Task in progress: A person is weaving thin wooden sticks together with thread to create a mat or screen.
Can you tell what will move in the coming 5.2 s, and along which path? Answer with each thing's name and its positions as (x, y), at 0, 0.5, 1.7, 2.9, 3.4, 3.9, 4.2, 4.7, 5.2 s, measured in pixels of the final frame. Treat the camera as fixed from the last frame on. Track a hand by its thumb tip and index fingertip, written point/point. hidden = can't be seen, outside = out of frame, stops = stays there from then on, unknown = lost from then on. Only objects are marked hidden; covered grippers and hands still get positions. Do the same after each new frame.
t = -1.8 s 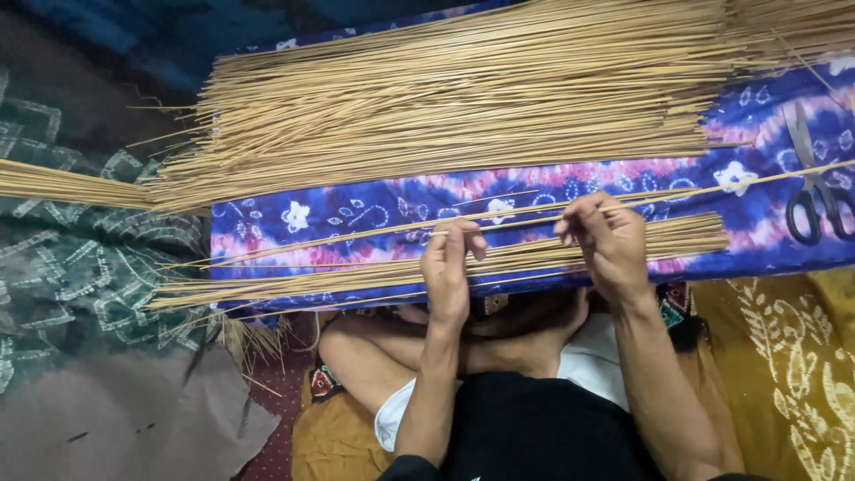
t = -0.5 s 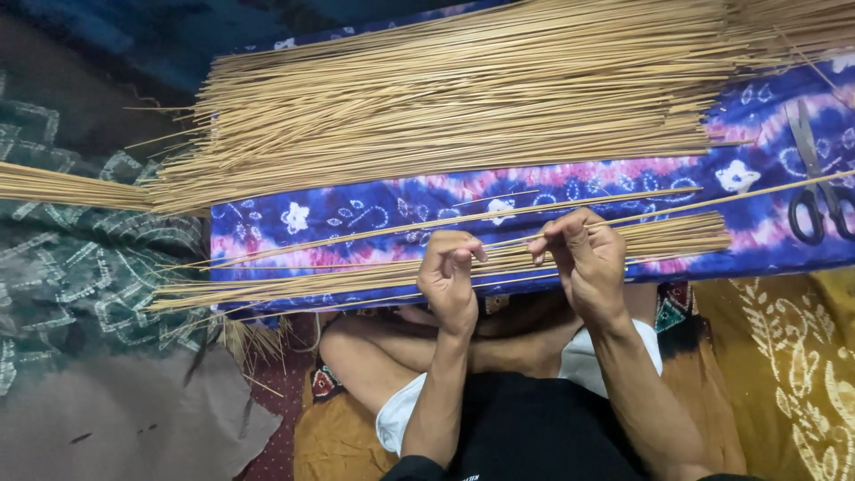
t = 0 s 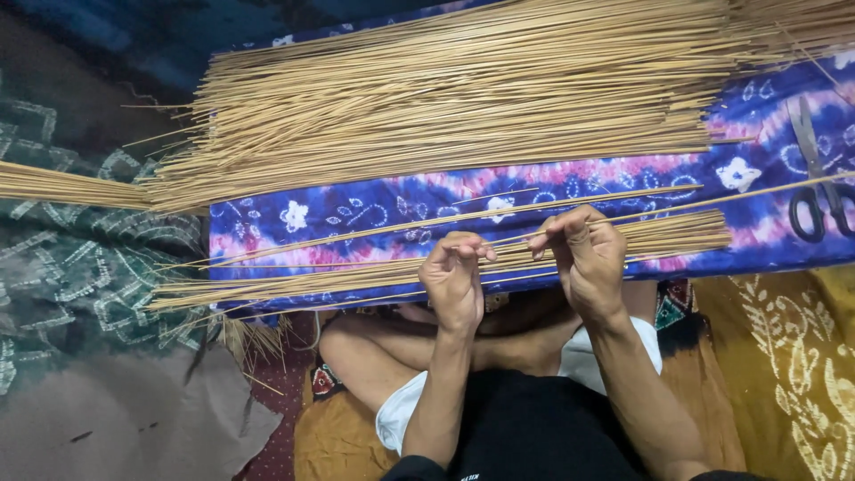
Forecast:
long thin wooden stick: (655, 211) (651, 218) (652, 222) (634, 219) (631, 218) (620, 227) (618, 227) (626, 214) (621, 214)
left hand: (466, 247)/(478, 244) (417, 240)/(458, 264) (438, 239)/(471, 223) (476, 236)/(500, 236) (481, 237)/(498, 245) (479, 235)/(492, 245) (478, 239)/(492, 240) (486, 232)/(495, 232) (444, 225)/(450, 227)
right hand: (577, 217)/(553, 233) (567, 220)/(543, 233) (552, 229)/(530, 247) (519, 227)/(521, 181) (525, 224)/(528, 189) (533, 232)/(535, 223) (535, 239)/(537, 233) (552, 223)/(540, 224) (553, 216)/(545, 217)

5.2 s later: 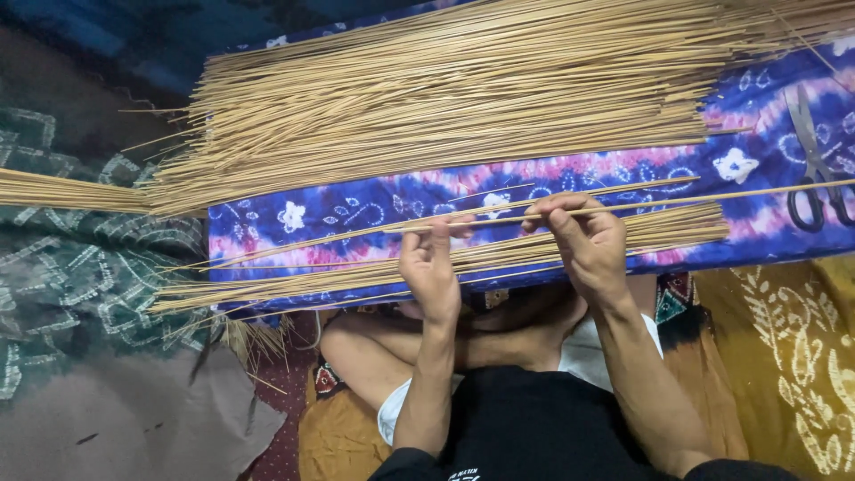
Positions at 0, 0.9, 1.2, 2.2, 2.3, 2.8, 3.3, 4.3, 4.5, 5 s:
long thin wooden stick: (620, 207) (638, 202) (635, 201) (631, 216) (630, 216) (621, 215) (621, 219) (623, 216) (623, 214) (615, 218)
left hand: (442, 221)/(449, 222) (436, 230)/(458, 227) (447, 236)/(463, 235) (475, 233)/(487, 239) (474, 236)/(486, 241) (480, 232)/(468, 233) (480, 234)/(470, 236) (463, 238)/(456, 240) (481, 236)/(462, 238) (485, 234)/(462, 230)
right hand: (552, 209)/(544, 211) (549, 207)/(524, 227) (556, 202)/(531, 224) (514, 236)/(510, 244) (518, 236)/(512, 244) (549, 215)/(533, 225) (546, 227)/(531, 229) (520, 242)/(517, 223) (541, 217)/(526, 223) (536, 216)/(528, 187)

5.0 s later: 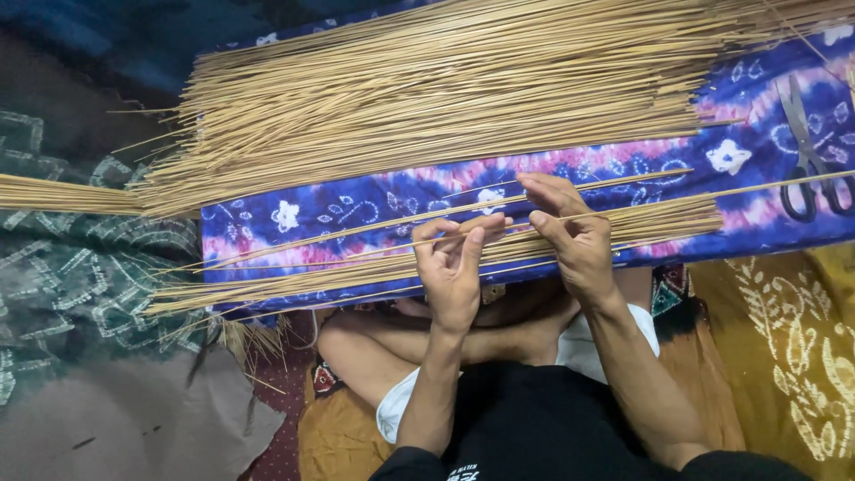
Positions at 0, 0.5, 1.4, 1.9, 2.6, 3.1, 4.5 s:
long thin wooden stick: (608, 214) (604, 215) (595, 215) (594, 219) (588, 219) (580, 216) (558, 207)
left hand: (479, 231)/(455, 228) (477, 228)/(462, 227) (469, 228)/(457, 227) (474, 231)/(442, 224) (467, 230)/(443, 219) (465, 227)/(437, 216) (462, 228)/(459, 233)
right hand: (530, 213)/(521, 184) (530, 215)/(519, 202) (533, 214)/(526, 196) (522, 218)/(520, 185) (530, 216)/(538, 170) (517, 217)/(522, 172) (498, 226)/(500, 237)

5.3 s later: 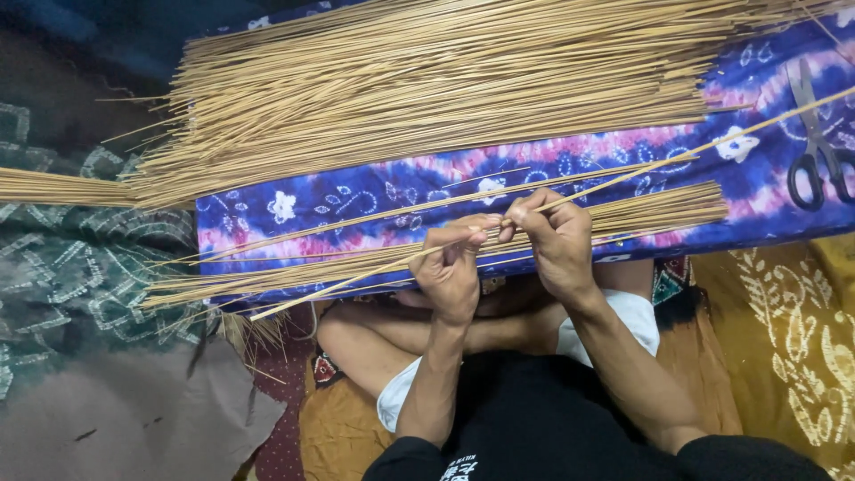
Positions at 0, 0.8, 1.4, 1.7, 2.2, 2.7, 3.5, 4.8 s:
left hand: (490, 227)/(482, 234) (463, 228)/(466, 219) (453, 223)/(458, 226) (471, 226)/(448, 219) (449, 223)/(441, 220) (466, 226)/(439, 215) (475, 223)/(462, 214) (494, 231)/(480, 212)
right hand: (515, 209)/(513, 222) (511, 225)/(502, 224) (502, 229)/(496, 214) (540, 205)/(521, 213) (534, 208)/(522, 210) (525, 203)/(525, 177) (538, 199)/(530, 199) (555, 199)/(548, 198)

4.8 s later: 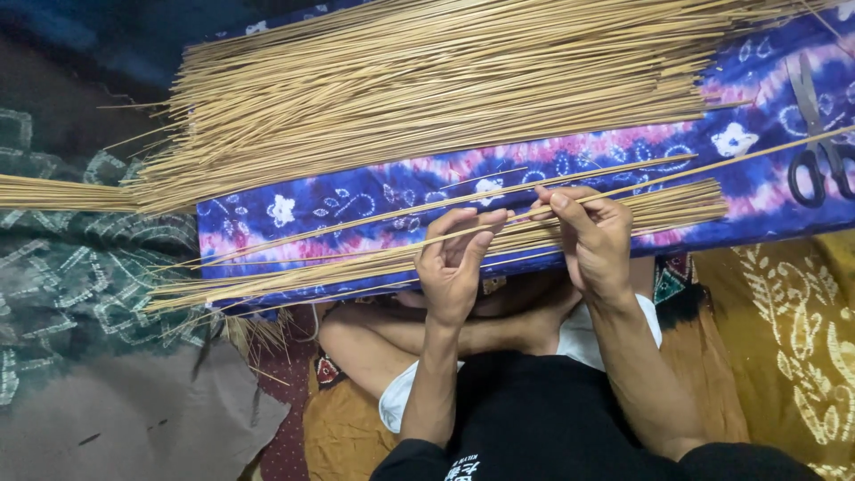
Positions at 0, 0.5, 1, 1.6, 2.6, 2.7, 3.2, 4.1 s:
left hand: (492, 230)/(478, 212) (449, 223)/(442, 219) (495, 230)/(473, 213) (500, 233)/(486, 216) (498, 235)/(501, 236) (493, 237)/(501, 233) (486, 237)/(487, 235) (484, 241)/(493, 242)
right hand: (555, 197)/(547, 196) (535, 213)/(529, 208) (556, 200)/(554, 198) (562, 194)/(560, 194) (568, 195)/(559, 211) (572, 197)/(561, 213) (509, 235)/(511, 223) (511, 242)/(505, 236)

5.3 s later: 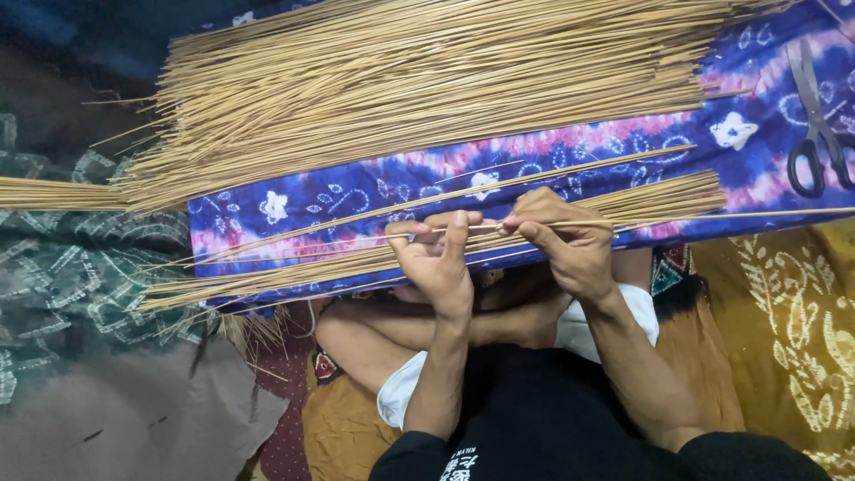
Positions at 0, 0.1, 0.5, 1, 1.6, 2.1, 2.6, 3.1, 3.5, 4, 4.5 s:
long thin wooden stick: (556, 223) (554, 214) (555, 221) (548, 209) (544, 206) (532, 199) (512, 208) (489, 212) (496, 213) (487, 216) (439, 229)
left hand: (461, 217)/(425, 231) (485, 216)/(439, 227) (448, 215)/(426, 230) (491, 229)/(459, 217) (487, 225)/(464, 209) (446, 218)/(437, 207) (463, 219)/(453, 212) (457, 216)/(449, 214) (448, 221)/(427, 216) (458, 221)/(443, 221) (454, 222)/(455, 222)
right hand: (516, 226)/(507, 226) (534, 216)/(520, 218) (522, 223)/(509, 228) (550, 202)/(535, 207) (521, 204)/(514, 203) (543, 188)/(529, 182) (531, 198)/(526, 166) (518, 196)/(518, 166) (525, 193)/(526, 161) (528, 198)/(529, 159) (548, 187)/(533, 179)

